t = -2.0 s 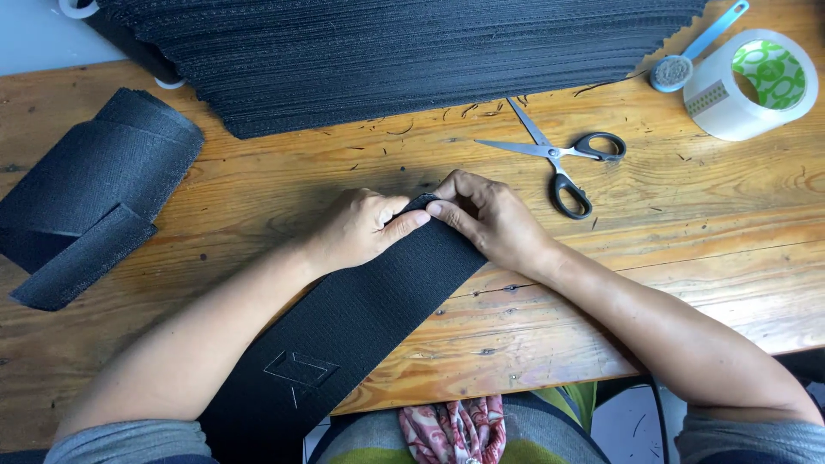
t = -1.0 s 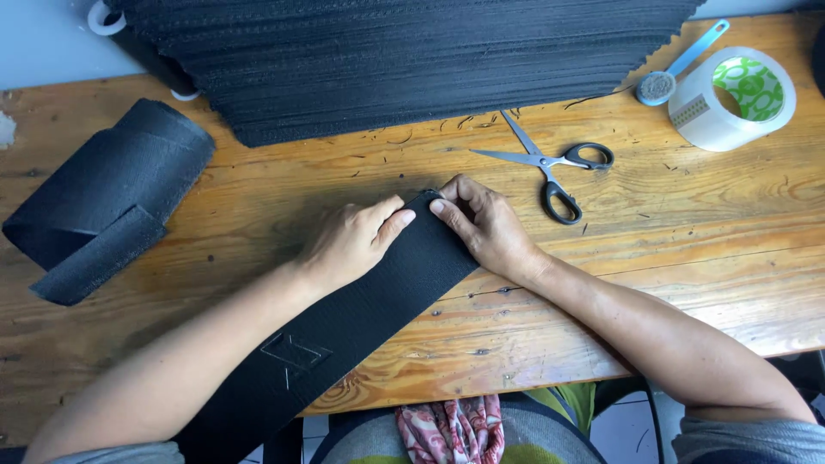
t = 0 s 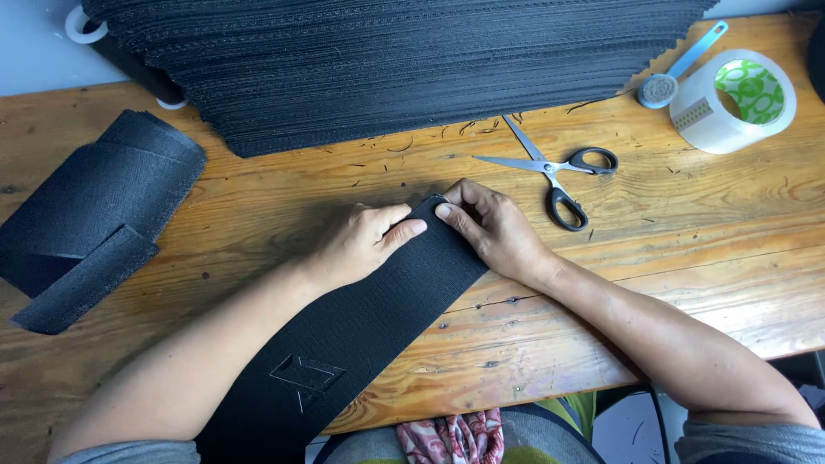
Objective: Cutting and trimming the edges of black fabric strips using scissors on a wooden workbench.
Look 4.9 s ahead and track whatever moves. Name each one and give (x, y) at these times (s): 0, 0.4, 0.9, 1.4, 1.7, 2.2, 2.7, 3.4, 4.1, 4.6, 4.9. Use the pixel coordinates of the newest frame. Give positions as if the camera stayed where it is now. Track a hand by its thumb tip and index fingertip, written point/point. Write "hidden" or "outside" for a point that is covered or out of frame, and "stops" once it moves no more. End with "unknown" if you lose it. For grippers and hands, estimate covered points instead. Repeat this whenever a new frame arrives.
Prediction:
black-handled scissors: (548, 168) (548, 168) (548, 168) (548, 168) (548, 168) (533, 179) stops
left hand: (422, 223)/(406, 231) (421, 224)/(403, 237) (427, 223)/(412, 226) (420, 221)/(390, 244) (420, 222)/(380, 237) (418, 221)/(378, 236) (420, 225)/(398, 243) (424, 225)/(406, 238) (424, 221)/(405, 242) (423, 220)/(406, 245) (424, 223)/(414, 239)
right hand: (441, 212)/(444, 217) (440, 212)/(445, 218) (441, 210)/(445, 218) (444, 209)/(444, 213) (566, 196)/(578, 165) (564, 189)/(557, 168) (451, 221)/(455, 227) (454, 225)/(460, 232) (457, 220)/(454, 213) (449, 222)/(454, 225) (448, 219)/(453, 224)

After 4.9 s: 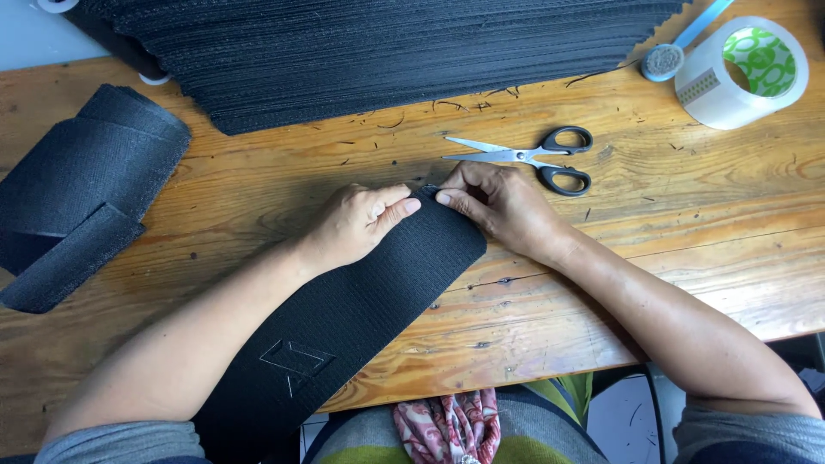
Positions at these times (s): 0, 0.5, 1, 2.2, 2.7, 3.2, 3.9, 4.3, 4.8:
left hand: (415, 201)/(405, 218) (415, 203)/(408, 217) (415, 203)/(406, 217) (416, 203)/(406, 213) (416, 201)/(396, 224) (418, 202)/(389, 224) stops
right hand: (440, 197)/(446, 202) (444, 202)/(445, 202) (443, 204)/(446, 203) (439, 205)/(445, 202) (444, 203)/(448, 204) (443, 205)/(448, 206) (564, 141)/(566, 134) (555, 180)/(572, 132) (546, 184)/(559, 151)

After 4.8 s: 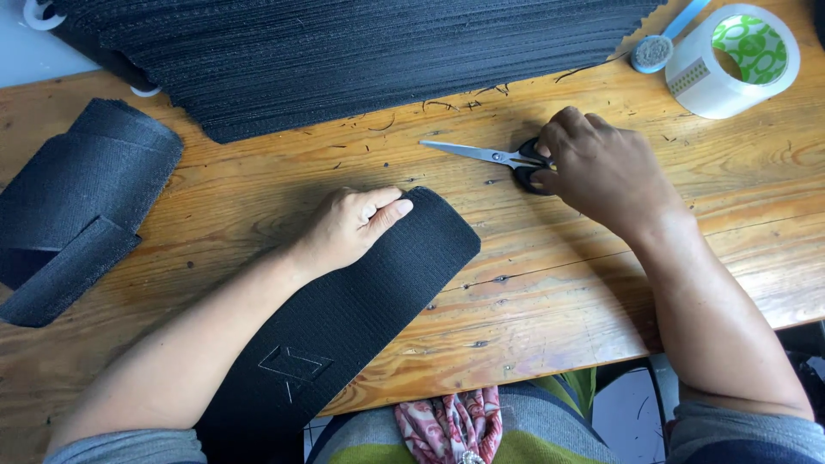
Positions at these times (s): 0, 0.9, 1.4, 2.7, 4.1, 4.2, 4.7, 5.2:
black-handled scissors: (503, 157) (480, 187) (474, 198) (460, 199) stops
right hand: (538, 181)/(550, 147) (513, 236)/(523, 192) (504, 248)/(517, 199) (486, 250)/(501, 203) (491, 242)/(506, 201) stops

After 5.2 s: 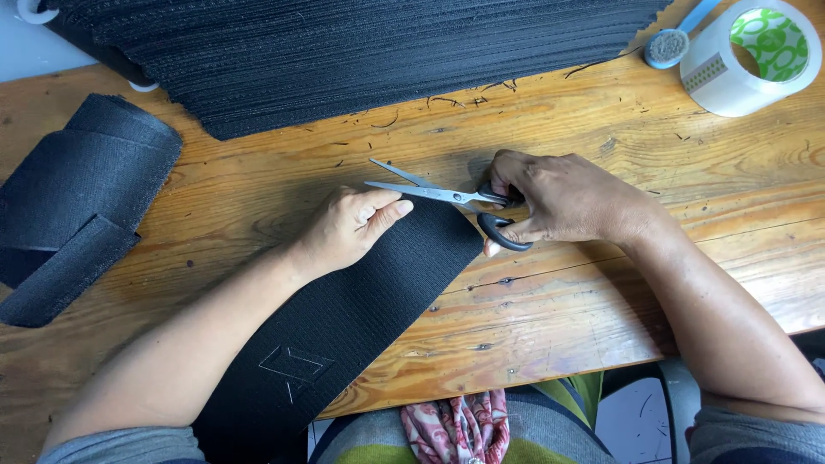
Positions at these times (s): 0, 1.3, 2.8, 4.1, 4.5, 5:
black-handled scissors: (459, 197) (460, 197) (485, 201) (483, 200) (487, 192) (558, 130)
right hand: (493, 243)/(507, 198) (493, 239)/(505, 203) (535, 250)/(534, 205) (533, 242)/(534, 204) (536, 245)/(537, 202) (589, 170)/(601, 120)

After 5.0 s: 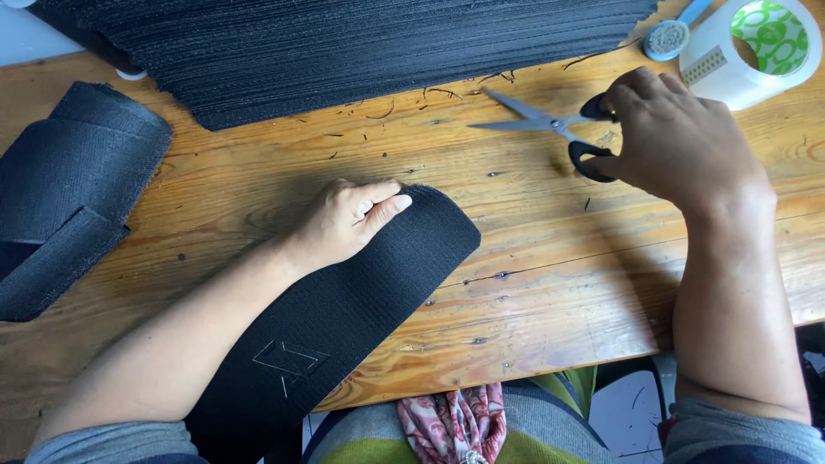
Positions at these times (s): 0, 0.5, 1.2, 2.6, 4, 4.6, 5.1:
black fabric strip with stitched logo: (308, 335) (306, 336) (294, 317) (288, 316) stops
black-handled scissors: (556, 124) (552, 134) (553, 137) (547, 130) (501, 189) (500, 191) (495, 190)
left hand: (405, 204)/(395, 214) (415, 201)/(394, 216) (426, 182)/(419, 203) (431, 190)/(422, 202) (432, 194)/(428, 185) stops
right hand: (586, 165)/(598, 113) (560, 162)/(572, 113) (451, 183)/(450, 196) (570, 176)/(580, 130) (529, 238)/(527, 201) (537, 234)/(529, 198) (529, 232)/(519, 194)

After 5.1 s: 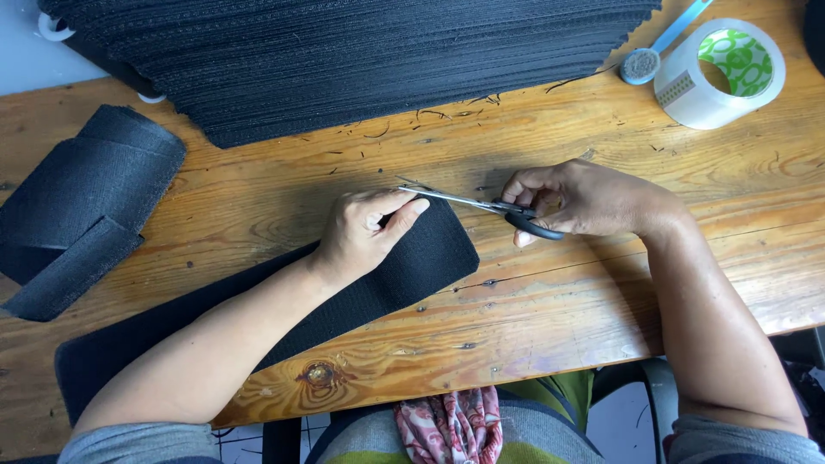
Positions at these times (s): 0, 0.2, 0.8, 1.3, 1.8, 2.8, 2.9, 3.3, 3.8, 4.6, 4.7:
black-handled scissors: (483, 205) (488, 194) (490, 193) (484, 198) (480, 202) (472, 199) stops
right hand: (515, 244)/(507, 209) (517, 241)/(515, 207) (514, 240)/(513, 205) (511, 240)/(507, 202) (507, 246)/(505, 207) (495, 238)/(493, 200) (498, 238)/(493, 203) (501, 236)/(496, 205) (500, 234)/(497, 203) (497, 237)/(493, 195) (495, 238)/(492, 195)

